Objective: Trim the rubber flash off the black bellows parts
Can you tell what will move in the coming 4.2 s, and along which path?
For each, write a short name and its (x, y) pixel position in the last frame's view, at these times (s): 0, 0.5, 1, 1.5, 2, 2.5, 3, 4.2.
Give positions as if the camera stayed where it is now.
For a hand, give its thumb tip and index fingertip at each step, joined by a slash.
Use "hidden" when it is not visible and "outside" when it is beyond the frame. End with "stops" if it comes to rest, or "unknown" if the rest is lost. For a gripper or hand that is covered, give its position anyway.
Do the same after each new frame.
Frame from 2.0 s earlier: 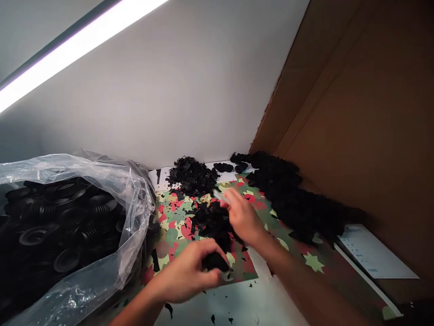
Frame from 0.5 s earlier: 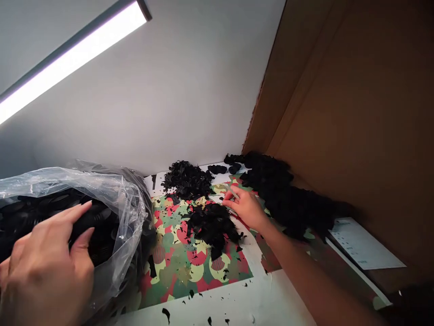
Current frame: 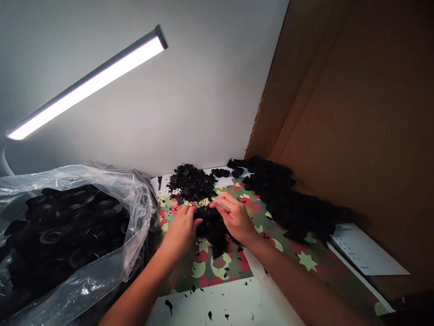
white stick-shaped trimming tool: (221, 206) (206, 229) (206, 223) (205, 231) (195, 252) (214, 217) (221, 207) (219, 211)
black rubber bellows: (201, 216) (194, 221) (197, 222) (192, 224) (183, 221) (192, 220) (199, 224) (194, 221)
left hand: (199, 223)/(201, 217) (197, 214)/(194, 215) (204, 228)/(203, 218) (199, 221)/(198, 225) (181, 202)/(189, 216) (196, 216)/(195, 223) (205, 224)/(200, 231) (197, 221)/(203, 213)
right hand: (213, 203)/(209, 212) (198, 227)/(194, 216) (209, 220)/(202, 225) (199, 224)/(207, 236) (196, 229)/(200, 241) (200, 216)/(197, 218) (212, 206)/(211, 212) (198, 218)/(206, 216)

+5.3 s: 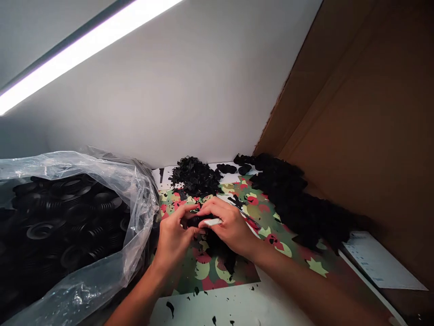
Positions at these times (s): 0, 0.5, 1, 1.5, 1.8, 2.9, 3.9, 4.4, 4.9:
white stick-shaped trimming tool: (212, 222) (211, 194) (230, 186) (216, 216) (230, 191) (235, 199) (226, 203) (226, 208) (249, 194)
black rubber bellows: (193, 221) (197, 221) (196, 221) (195, 221) (195, 226) (196, 213) hidden hidden hidden
black rubber bellows: hidden hidden hidden hidden hidden hidden hidden (205, 212) (193, 213)
left hand: (201, 227)/(200, 210) (201, 218)/(205, 222) (210, 239)/(220, 244) (202, 221)/(201, 223) (207, 226)/(204, 229) (194, 212)/(196, 206) (115, 216)/(123, 192) (204, 206)/(208, 207) (201, 217)/(191, 204)
right hand: (202, 218)/(197, 219) (204, 205)/(207, 209) (214, 192)/(213, 196) (202, 215)/(201, 219) (223, 194)/(222, 203) (213, 200)/(220, 218) (219, 209)/(217, 209) (218, 206)/(213, 210) (237, 188)/(223, 192)

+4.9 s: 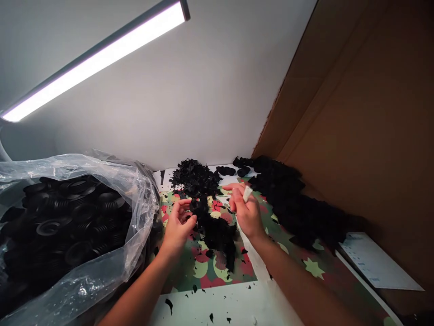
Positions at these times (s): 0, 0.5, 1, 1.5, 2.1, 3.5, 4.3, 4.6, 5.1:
white stick-shaped trimming tool: (246, 195) (232, 227) (225, 230) (230, 227) (221, 217) (207, 240) (217, 226) (220, 221) (218, 230)
left hand: (200, 216)/(191, 205) (198, 210)/(190, 208) (207, 218)/(193, 213) (201, 212)/(190, 206) (206, 220)/(192, 198) (201, 224)/(206, 218) (195, 212)/(195, 199) (209, 221)/(205, 207) (200, 216)/(199, 212)
right hand: (234, 188)/(221, 193) (209, 211)/(213, 215) (211, 211)/(206, 210) (208, 216)/(211, 222) (217, 207)/(215, 213) (205, 218)/(209, 226) (203, 212)/(201, 218) (207, 212)/(215, 225) (206, 213)/(199, 210)

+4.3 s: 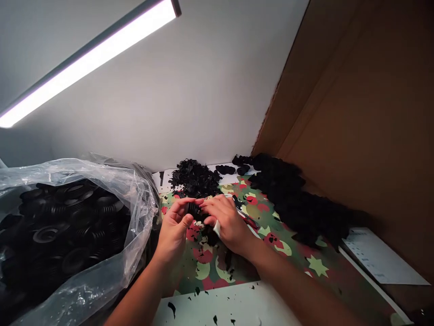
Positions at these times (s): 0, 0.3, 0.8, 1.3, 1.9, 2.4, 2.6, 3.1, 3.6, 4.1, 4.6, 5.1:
white stick-shaped trimming tool: (217, 227) (220, 223) (218, 232) (213, 223) (230, 199) (223, 212) (226, 212) (257, 215) (239, 246) (238, 246) (242, 216) (255, 218)
black rubber bellows: (194, 211) (200, 216) (195, 218) (199, 220) (195, 214) (197, 220) (198, 221) (195, 219) (195, 221) (195, 221) (192, 222) (194, 211)
left hand: (193, 214)/(194, 201) (209, 223)/(204, 209) (200, 218)/(198, 214) (204, 218)/(201, 216) (199, 221)/(194, 208) (206, 224)/(201, 218) (203, 223)/(200, 221) (201, 219)/(201, 220) (199, 219)/(201, 220) (199, 221)/(200, 222) (200, 218)/(200, 220) (192, 211)/(189, 202)
right hand: (202, 213)/(201, 219) (206, 214)/(214, 226) (205, 215)/(198, 212) (209, 213)/(206, 220) (219, 194)/(219, 206) (204, 219)/(200, 216) (204, 219)/(200, 219) (244, 208)/(215, 213) (210, 225)/(207, 230) (209, 225)/(202, 226) (218, 201)/(216, 207) (219, 205)/(224, 212)

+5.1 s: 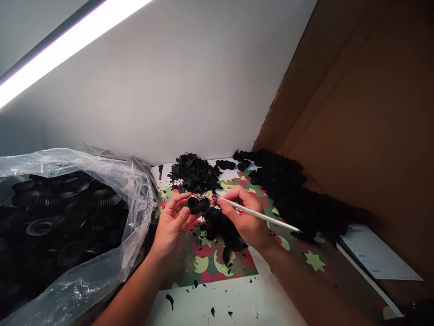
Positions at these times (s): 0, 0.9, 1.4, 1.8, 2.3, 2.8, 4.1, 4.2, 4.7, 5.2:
white stick-shaped trimming tool: (256, 214) (231, 239) (253, 210) (247, 215) (230, 231) (210, 237) (215, 219) (216, 208) (229, 199) (224, 220)
black rubber bellows: (194, 206) (198, 210) (194, 205) (191, 205) (186, 208) (197, 216) (201, 225) (203, 225) (197, 218) (197, 211)
left hand: (192, 206)/(189, 196) (203, 215)/(196, 202) (197, 209)/(194, 197) (193, 204)/(189, 202) (185, 200)/(183, 206) (205, 220)/(205, 212) (212, 223)/(207, 228) (215, 224)/(209, 229) (207, 225)/(199, 210) (200, 216)/(192, 207)
right hand: (220, 199)/(225, 207) (212, 204)/(206, 211) (220, 197)/(222, 203) (215, 203)/(218, 211) (217, 207)/(204, 209) (206, 213)/(205, 222) (211, 216)/(208, 225) (215, 211)/(214, 218) (212, 197)/(216, 206) (206, 215)/(198, 215)

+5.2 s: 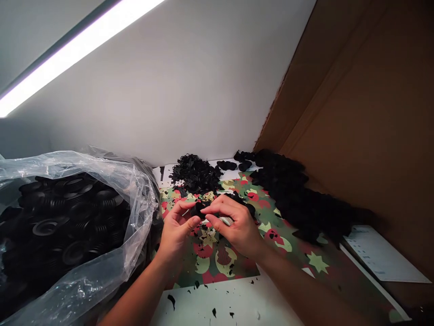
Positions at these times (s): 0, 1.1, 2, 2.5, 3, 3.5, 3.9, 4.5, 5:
white stick-shaped trimming tool: (224, 220) (246, 197) (204, 237) (231, 211) (211, 220) (244, 190) (228, 206) (206, 240) (211, 238)
left hand: (201, 216)/(193, 207) (196, 213)/(193, 205) (206, 216)/(198, 207) (195, 208)/(193, 204) (207, 216)/(202, 209) (198, 213)/(194, 209) stops
right hand: (207, 215)/(199, 215) (229, 190)/(222, 194) (209, 217)/(206, 225) (220, 203)/(224, 217) (219, 219)/(212, 225) (226, 189)/(228, 204) (210, 206)/(213, 213) (211, 213)/(207, 221) (206, 218)/(201, 225)

